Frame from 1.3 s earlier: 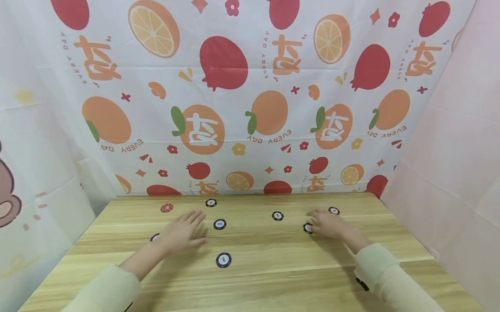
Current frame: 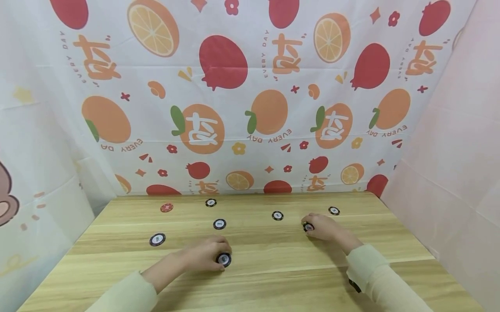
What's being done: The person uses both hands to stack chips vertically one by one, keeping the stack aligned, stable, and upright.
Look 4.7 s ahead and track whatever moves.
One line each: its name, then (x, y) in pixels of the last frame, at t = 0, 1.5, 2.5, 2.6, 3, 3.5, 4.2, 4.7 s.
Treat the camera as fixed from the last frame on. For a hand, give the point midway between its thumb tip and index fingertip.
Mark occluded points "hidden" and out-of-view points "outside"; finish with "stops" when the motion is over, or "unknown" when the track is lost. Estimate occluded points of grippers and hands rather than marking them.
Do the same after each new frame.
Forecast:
purple poker chip: (224, 259) (223, 256) (223, 249) stops
black poker chip: (309, 227) (309, 228) (302, 231) (302, 232) (299, 233) (291, 236) (278, 239) (271, 241)
left hand: (213, 263) (211, 260) (213, 252) stops
right hand: (291, 229) (292, 231) (287, 235) (285, 236) (283, 237) (275, 240) (263, 244) (255, 246)

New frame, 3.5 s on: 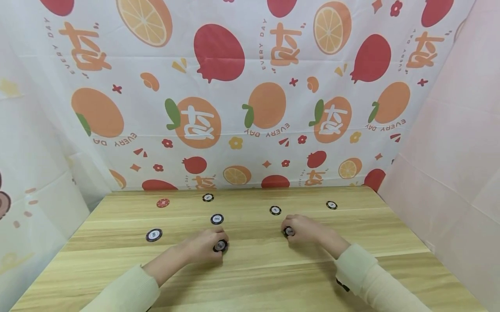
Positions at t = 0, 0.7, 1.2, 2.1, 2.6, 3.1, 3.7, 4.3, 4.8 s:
black poker chip: (289, 231) (276, 235) (269, 237) (256, 234) stops
right hand: (273, 236) (260, 240) (252, 241) (240, 238) stops

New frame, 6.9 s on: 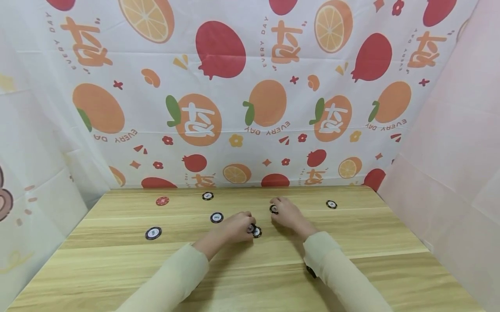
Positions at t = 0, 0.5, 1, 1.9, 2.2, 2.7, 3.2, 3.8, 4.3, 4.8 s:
black poker chip: (274, 209) (273, 209) (274, 208) (274, 209) (274, 209) (274, 210) (274, 211) (274, 215) (272, 216) (267, 219)
left hand: (240, 232) (242, 234) (244, 234) (244, 235) (244, 235) (245, 235) (241, 233) (229, 227) (216, 220) (208, 218)
right hand: (258, 209) (260, 213) (261, 212) (260, 212) (259, 212) (260, 212) (260, 214) (260, 217) (256, 220) (251, 222)

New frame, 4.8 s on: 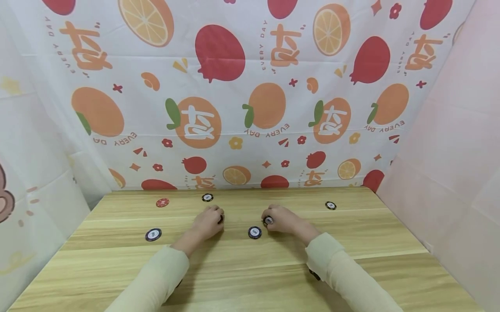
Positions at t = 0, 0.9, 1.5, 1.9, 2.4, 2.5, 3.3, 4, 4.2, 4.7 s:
black poker chip: (268, 221) (255, 226) stops
right hand: (252, 224) (239, 229) (237, 232) stops

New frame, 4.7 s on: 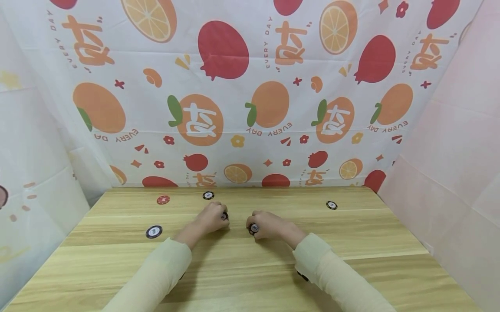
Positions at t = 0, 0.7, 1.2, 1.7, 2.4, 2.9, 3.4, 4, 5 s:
purple poker chip: (224, 216) (228, 217) (231, 218) (239, 218) (252, 221) (256, 223) stops
left hand: (212, 219) (215, 221) (220, 221) (227, 222) (241, 224) (245, 224) stops
right hand: (238, 233) (238, 231) (238, 229) (246, 226) (294, 207) (314, 202) (314, 207) (314, 208) (308, 206)

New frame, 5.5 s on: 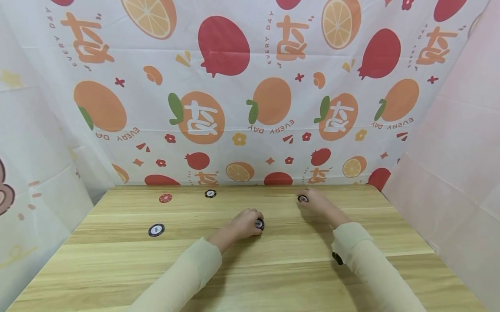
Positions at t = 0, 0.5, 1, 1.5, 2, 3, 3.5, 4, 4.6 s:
black poker chip: (302, 198) (282, 204) (272, 210) (264, 216) (258, 221) stops
purple poker chip: (156, 230) (156, 230) (156, 230) (156, 230) (156, 230) (154, 233) hidden hidden (170, 221)
left hand: (249, 227) (249, 227) (246, 227) (239, 226) (202, 214) (150, 225) unknown
right hand: (285, 200) (264, 206) (254, 212) (246, 219) (241, 224) (239, 227) stops

